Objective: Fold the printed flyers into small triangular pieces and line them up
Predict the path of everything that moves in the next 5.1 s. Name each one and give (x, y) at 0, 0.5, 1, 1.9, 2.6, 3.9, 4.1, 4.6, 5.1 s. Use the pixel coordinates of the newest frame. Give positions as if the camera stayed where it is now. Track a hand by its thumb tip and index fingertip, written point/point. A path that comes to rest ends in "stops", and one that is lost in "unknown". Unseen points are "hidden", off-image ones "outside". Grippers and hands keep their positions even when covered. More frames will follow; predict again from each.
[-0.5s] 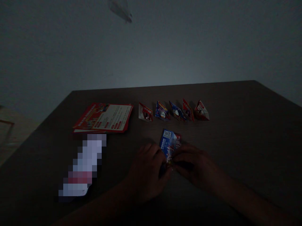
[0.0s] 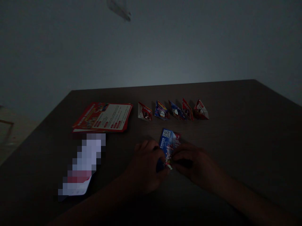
blue and red printed flyer: (169, 150) (169, 149) (169, 152) (167, 150) (169, 138) (161, 139) (160, 139) (160, 139) (157, 138)
left hand: (166, 170)/(165, 162) (161, 172)/(167, 164) (174, 173)/(167, 160) (164, 168)/(165, 156) (171, 198)/(178, 200) (167, 152)/(166, 162) (168, 154)/(166, 161) (171, 159)/(164, 154) (167, 153)/(161, 161)
right hand: (175, 165)/(171, 165) (174, 164)/(170, 164) (190, 144)/(183, 141) (186, 152)/(182, 148) (186, 150)/(187, 145) (176, 156)/(179, 155) (176, 155)/(178, 154) (176, 156)/(178, 154) (180, 155)/(188, 144)

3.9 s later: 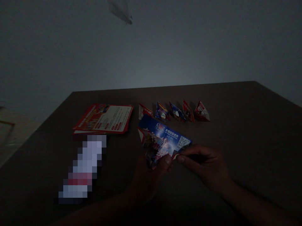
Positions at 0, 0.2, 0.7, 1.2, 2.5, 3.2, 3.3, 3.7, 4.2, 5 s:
blue and red printed flyer: (162, 142) (161, 142) (161, 142) (158, 141) (173, 139) (183, 152) (181, 153) (179, 155) (180, 149) (179, 144)
left hand: (168, 155)/(168, 165) (169, 157)/(167, 164) (173, 162)/(165, 157) (168, 156)/(162, 164) (170, 157)/(164, 172) (165, 150)/(166, 154) (163, 149)/(164, 148) (159, 145)/(157, 145) (157, 157)/(160, 147) (163, 159)/(166, 154)
right hand: (177, 159)/(181, 159) (178, 159)/(180, 157) (178, 159)/(180, 158) (182, 159)/(190, 147) (176, 164)/(180, 181) (195, 151)/(199, 128) (195, 158)/(197, 141) (196, 164)/(195, 153) (198, 154)/(199, 148) (201, 160)/(200, 155)

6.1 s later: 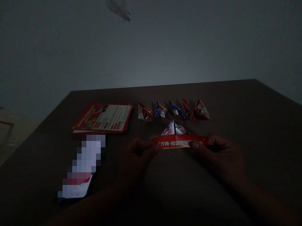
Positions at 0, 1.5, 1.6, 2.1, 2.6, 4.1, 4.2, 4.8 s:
blue and red printed flyer: (176, 137) (170, 147) (170, 147) (171, 147) (166, 143) (166, 146) (167, 144) (164, 142)
left hand: (158, 145)/(155, 152) (154, 153)/(160, 152) (153, 155)/(160, 152) (159, 160)/(166, 155) (171, 175)/(172, 152) (176, 184)/(170, 152) (175, 181)/(167, 151) (169, 178)/(161, 149)
right hand: (192, 144)/(201, 151) (191, 150)/(194, 153) (190, 150)/(193, 153) (190, 153)/(184, 152) (173, 170)/(165, 151) (178, 173)/(170, 152) (177, 172)/(169, 151) (175, 167)/(170, 148)

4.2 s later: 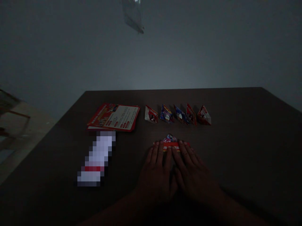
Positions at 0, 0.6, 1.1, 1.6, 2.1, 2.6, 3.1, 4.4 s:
left hand: (176, 174)/(170, 149) (171, 172)/(165, 147) (173, 172)/(164, 145) (163, 156)/(162, 145) (161, 151)/(164, 146) (159, 146)/(164, 140) (161, 146)/(164, 140) (161, 145)/(163, 136)
right hand: (178, 168)/(172, 150) (176, 164)/(172, 147) (174, 160)/(171, 145) (177, 157)/(172, 145) (183, 148)/(173, 143) (183, 143)/(177, 142) (185, 143)/(182, 137) (186, 145)/(185, 140)

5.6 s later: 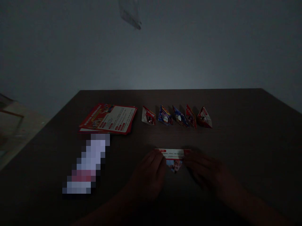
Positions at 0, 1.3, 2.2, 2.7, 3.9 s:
left hand: (163, 167)/(167, 161) (168, 181)/(168, 158) (162, 174)/(163, 155) (164, 175)/(162, 157) (163, 177)/(164, 155)
right hand: (193, 168)/(181, 164) (184, 174)/(174, 162) (190, 167)/(181, 155) (193, 170)/(181, 157) (194, 170)/(180, 155)

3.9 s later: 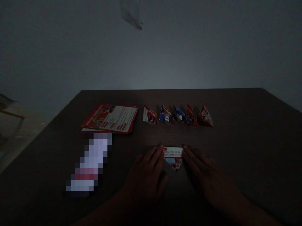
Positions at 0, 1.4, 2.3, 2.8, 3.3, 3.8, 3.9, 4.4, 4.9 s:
blue and red printed flyer: (173, 156) (176, 154) (178, 151) (182, 155) (182, 155) (175, 152) (173, 151) stops
left hand: (165, 175)/(166, 154) (169, 167)/(169, 151) (164, 149)/(165, 142) (165, 150)/(168, 151) (167, 150)/(170, 146) (172, 157)/(170, 137) stops
right hand: (196, 168)/(182, 154) (186, 166)/(180, 154) (189, 149)/(187, 141) (193, 146)/(196, 148) (193, 145)/(197, 148) (185, 149)/(182, 154) (184, 154)/(181, 155) (182, 159)/(182, 156) (189, 163)/(179, 153)

